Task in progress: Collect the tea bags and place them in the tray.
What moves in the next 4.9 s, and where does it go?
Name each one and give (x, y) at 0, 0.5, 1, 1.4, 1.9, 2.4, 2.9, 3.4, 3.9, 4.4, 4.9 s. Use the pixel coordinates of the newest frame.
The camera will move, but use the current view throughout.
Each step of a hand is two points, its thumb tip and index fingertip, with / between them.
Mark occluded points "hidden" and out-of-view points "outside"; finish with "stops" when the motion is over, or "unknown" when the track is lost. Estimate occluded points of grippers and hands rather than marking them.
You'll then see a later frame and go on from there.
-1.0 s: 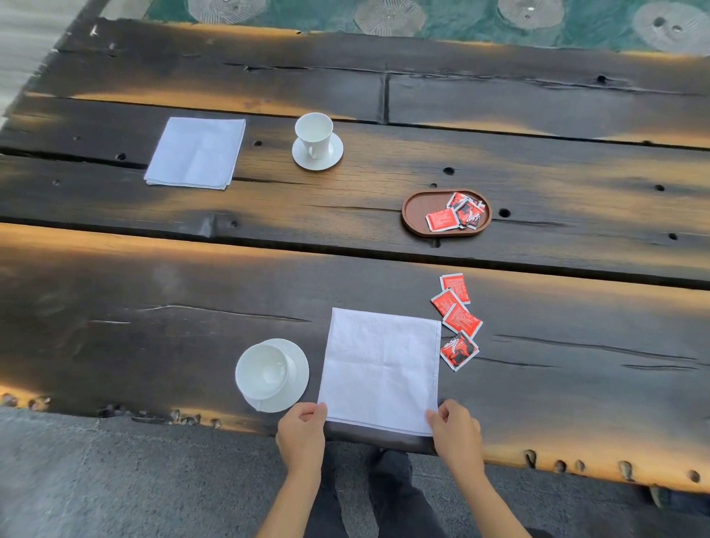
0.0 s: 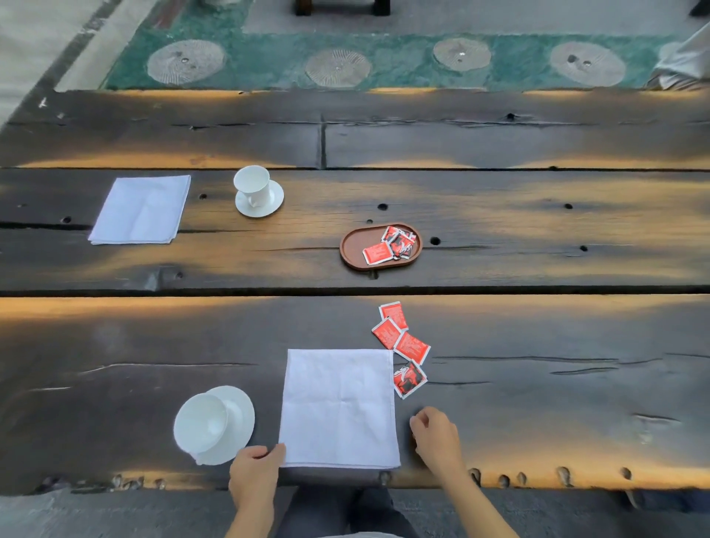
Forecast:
red and black tea bag: (409, 379) (409, 379) (413, 359) (366, 339) (359, 346) (355, 348) (344, 352) (342, 351) hidden hidden hidden
red tea bag: (412, 348) (412, 348) (412, 348) (412, 348) (410, 356) (371, 343) (357, 347) (358, 356) (360, 344) (356, 340) (355, 336)
red tea bag: (387, 332) (387, 332) (387, 332) (387, 332) (387, 332) (387, 332) (385, 330) (356, 330) (344, 350) (340, 348) (338, 343)
left hand: (281, 448)/(275, 461) (321, 330)/(343, 325) (337, 326)/(357, 321) (343, 318)/(371, 314) (337, 325)/(364, 317) (337, 328)/(363, 321) (324, 331)/(350, 322) (322, 331)/(349, 322) (319, 332)/(347, 323) (317, 328)/(342, 319) (316, 325)/(340, 317)
right hand: (417, 418)/(418, 435) (411, 391)/(394, 365) (418, 354)/(419, 356) (377, 337)/(375, 337) (411, 344)/(418, 338) (380, 329)/(383, 332) (381, 335)/(394, 322) (366, 321)/(366, 320) (386, 320)/(396, 314) (396, 315)/(405, 317) (390, 310)/(394, 312)

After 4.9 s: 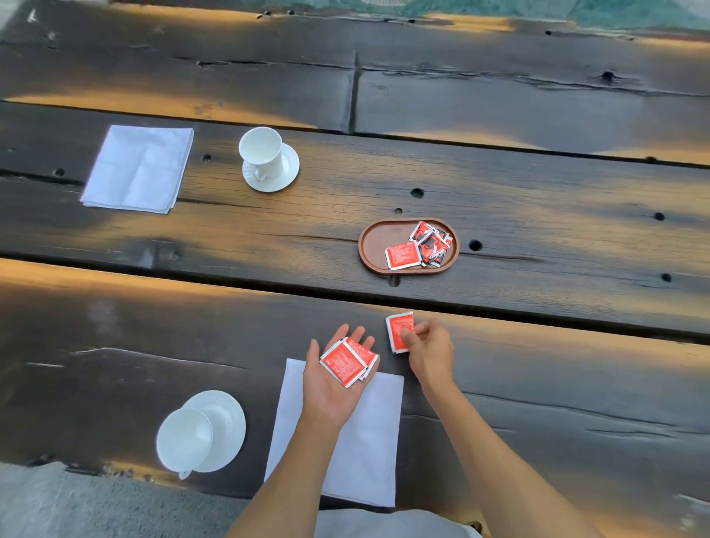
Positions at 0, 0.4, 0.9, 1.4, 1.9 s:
red and black tea bag: hidden hidden hidden (366, 244) (380, 243)
red tea bag: (363, 354) (368, 319) (373, 277) (379, 238) (382, 233)
red tea bag: (343, 363) (347, 338) (369, 286) (390, 239) (393, 232)
red tea bag: (401, 332) (358, 351) (374, 277) (404, 239) (405, 229)
left hand: (320, 338)/(349, 329) (328, 323)/(363, 312) (346, 256)/(375, 254) (348, 228)/(373, 221) (362, 208)/(369, 210)
right hand: (408, 330)/(412, 335) (357, 346)/(368, 340) (435, 299)/(430, 313) (438, 289)/(431, 303) (437, 288)/(431, 301)

